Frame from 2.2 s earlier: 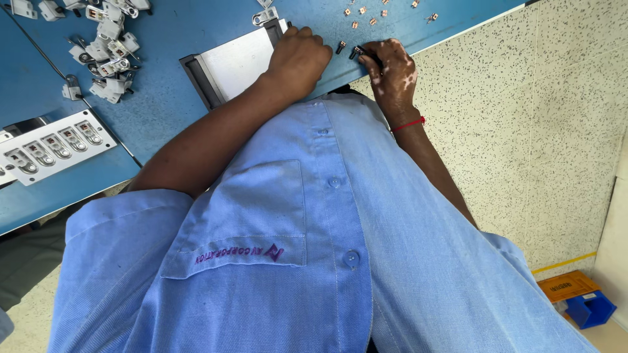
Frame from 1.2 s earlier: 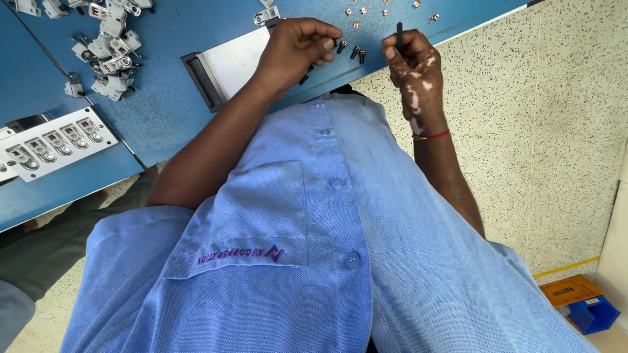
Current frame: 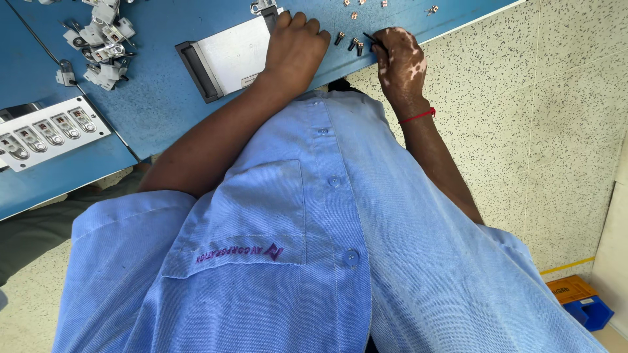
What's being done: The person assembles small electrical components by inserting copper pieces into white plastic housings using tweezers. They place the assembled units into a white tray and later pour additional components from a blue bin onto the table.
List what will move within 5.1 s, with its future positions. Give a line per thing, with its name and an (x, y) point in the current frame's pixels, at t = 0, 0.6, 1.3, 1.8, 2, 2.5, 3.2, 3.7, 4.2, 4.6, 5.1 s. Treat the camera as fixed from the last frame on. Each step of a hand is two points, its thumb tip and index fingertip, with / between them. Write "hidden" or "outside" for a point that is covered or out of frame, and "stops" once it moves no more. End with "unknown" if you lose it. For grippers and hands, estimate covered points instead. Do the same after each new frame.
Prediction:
black tweezers: (376, 42) (408, 6) (392, 35) (398, 24) (379, 28) (392, 11) (379, 34) (376, 43) (386, 52) (404, 38) (392, 10)
small black pin: hidden hidden (361, 46) (371, 35) stops
small black pin: hidden hidden hidden hidden hidden hidden hidden (354, 34) (362, 46) (369, 44) (376, 42)
left hand: (313, 48)/(318, 43) (335, 43)/(337, 30) (351, 46)/(351, 42) (355, 55)/(354, 44) (315, 63)/(323, 51) (336, 35)/(345, 24) (337, 14)/(342, 10) (347, 38)/(353, 27) (353, 50)/(353, 41) (329, 54)/(333, 39) (315, 52)/(325, 42)
right hand: (376, 43)/(377, 36) (392, 15)/(401, 5) (355, 54)/(373, 28) (370, 34)/(381, 21) (373, 32)/(381, 20) (373, 19)/(383, 18) (359, 32)/(369, 17) (357, 38)/(379, 11) (359, 50)/(381, 20) (388, 30)/(406, 19) (391, 10)/outside

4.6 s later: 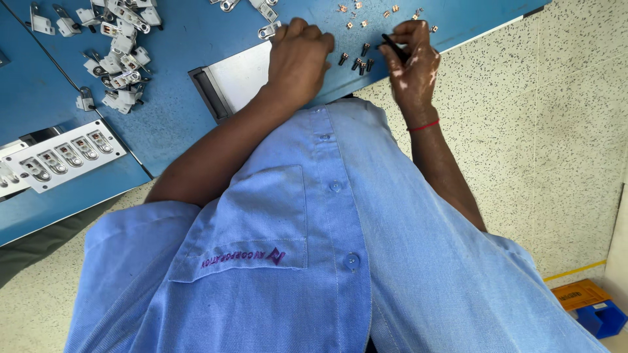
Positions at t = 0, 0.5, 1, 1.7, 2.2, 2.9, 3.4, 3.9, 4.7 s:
black tweezers: (395, 48) (384, 23) (391, 25) (340, 56) (342, 90) (358, 80) (352, 89) (375, 43) (341, 15)
white five-slot tray: hidden hidden hidden (120, 158) (128, 154) (220, 120) (244, 80) stops
small black pin: hidden hidden (339, 34) (321, 57) (327, 111) (343, 101) (337, 109) (348, 54) hidden
left hand: (325, 66)/(328, 51) (312, 64)/(321, 54) (333, 32)/(334, 27) (315, 57)/(313, 52) (171, 156)/(152, 123) (218, 124)/(234, 112) (274, 116)/(281, 120) (252, 15)/(238, 2) (310, 65)/(308, 43)
right hand: (381, 41)/(397, 30) (383, 22)/(390, 10) (366, 38)/(374, 36) (330, 56)/(332, 43) (329, 113)/(330, 107) (344, 99)/(346, 95) (339, 108)/(341, 104) (351, 56)/(353, 49) (338, 20)/(338, 11)

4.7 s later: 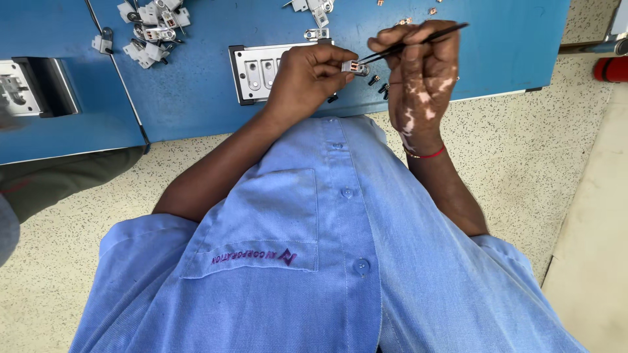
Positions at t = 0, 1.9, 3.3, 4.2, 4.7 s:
black tweezers: (412, 43) (385, 69) (407, 60) (373, 76) (403, 64)
white plastic housing: (354, 68) (316, 70) stops
white plastic housing: hidden hidden (342, 79) (301, 72) (301, 72)
left hand: (350, 78)/(354, 58) (310, 16)/(306, 2) (338, 81)/(345, 61) unknown
right hand: (409, 47)/(410, 39) (374, 73)/(377, 68) (411, 71)/(408, 61) (374, 80)/(384, 69) (371, 77)/(385, 74)

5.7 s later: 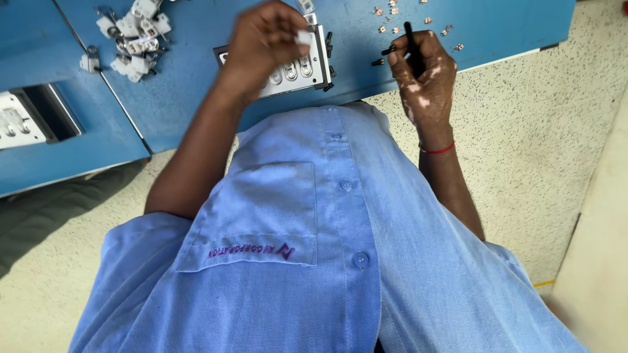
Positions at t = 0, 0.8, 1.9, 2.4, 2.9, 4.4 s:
black tweezers: (413, 47) (399, 48) (404, 66) (405, 63) (423, 71) (449, 63)
white plastic housing: (304, 40) (334, 64) (272, 63) (281, 62) stops
white plastic housing: hidden hidden hidden hidden (325, 15) (265, 54)
left hand: (307, 49)/(303, 30) (333, 74)/(338, 56) (277, 73)/(268, 54) (291, 35)/(283, 20) (334, 35)/(335, 19) (266, 59)/(262, 37)
right hand: (391, 50)/(396, 50) (388, 52)/(385, 44) (395, 68)/(409, 65) (397, 66)/(406, 67) (411, 70)/(416, 71) (444, 61)/(444, 57)

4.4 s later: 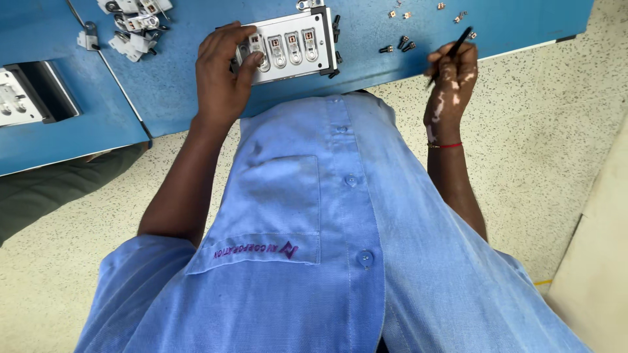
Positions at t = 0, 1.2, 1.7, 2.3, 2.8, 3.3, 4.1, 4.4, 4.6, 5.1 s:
black tweezers: (450, 55) (444, 58) (391, 56) (416, 42) (426, 45) (436, 52) (436, 56) (421, 49) (457, 53) (488, 38)
white five-slot tray: (283, 51) (283, 51) (283, 51) (283, 51) (283, 51) (269, 59) (55, 116) (89, 100) stops
white plastic housing: (310, 45) (310, 45) (310, 45) (310, 45) (310, 45) (300, 54) (93, 106) (103, 105) (111, 104) (132, 101)
white plastic housing: (293, 48) (293, 48) (293, 48) (293, 48) (293, 48) (283, 57) (74, 111) (83, 109) (90, 109) (110, 106)
white plastic housing: (278, 51) (278, 51) (278, 51) (278, 51) (278, 51) (265, 60) (140, 94) (94, 107) stops
white plastic housing: (258, 49) (258, 60) (258, 60) (258, 60) (258, 60) (250, 64) (116, 98) (64, 111) stops
white plastic housing: hidden outside (358, 55) (361, 53) (234, 57) hidden hidden (45, 104) stops
pile of white plastic housings: (137, 27) (137, 27) (137, 27) (137, 27) (137, 27) (137, 27) (137, 27) outside (190, 7) (156, 64)
left hand: (260, 55)/(255, 31) outside (359, 68)/(358, 53) (359, 63)/(362, 43) (245, 67)/(230, 37) (268, 95)/(246, 33) (65, 115)/(49, 76) (199, 36)/outside outside (196, 46)/(194, 13)
right hand: (445, 53)/(445, 49) (425, 56)/(430, 59) (372, 56)/(376, 43) (412, 52)/(417, 38) (425, 41)/(417, 44) (427, 55)/(422, 55) (439, 51)/(430, 54) (425, 42)/(420, 47) (456, 43)/(448, 50) (486, 36)/(476, 39)

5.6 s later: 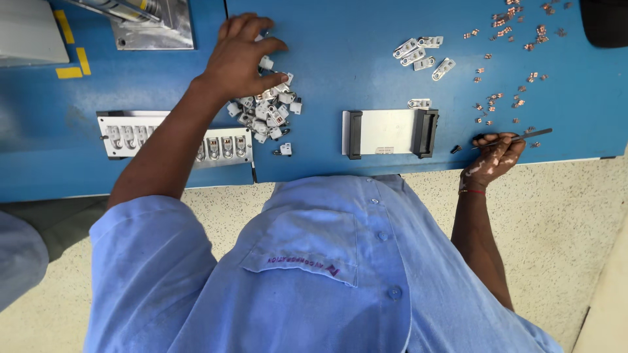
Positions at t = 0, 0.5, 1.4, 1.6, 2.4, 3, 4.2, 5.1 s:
black tweezers: (514, 138) (518, 135) (519, 129) (524, 121) (557, 100) (534, 99) stops
white five-slot tray: (135, 136) (135, 136) (135, 136) (135, 136) (135, 136) (135, 136) (347, 106) (400, 120)
pile of white plastic housings: (265, 103) (251, 65) (256, 77) (262, 75) (214, 44) stops
left hand: (286, 87)/(287, 57) (284, 108)/(284, 98) outside (282, 42)/(279, 31) (339, 77)/(337, 59) (285, 106)/(273, 95) (320, 105)/(335, 99) (348, 129)/(351, 128)
right hand: (511, 134)/(503, 136) (514, 131)/(506, 134) (507, 131)/(503, 131) (511, 121)/(510, 125) (539, 113)/(544, 109) (512, 112)/(547, 108) (379, 159)/(384, 127) (399, 153)/(394, 146)

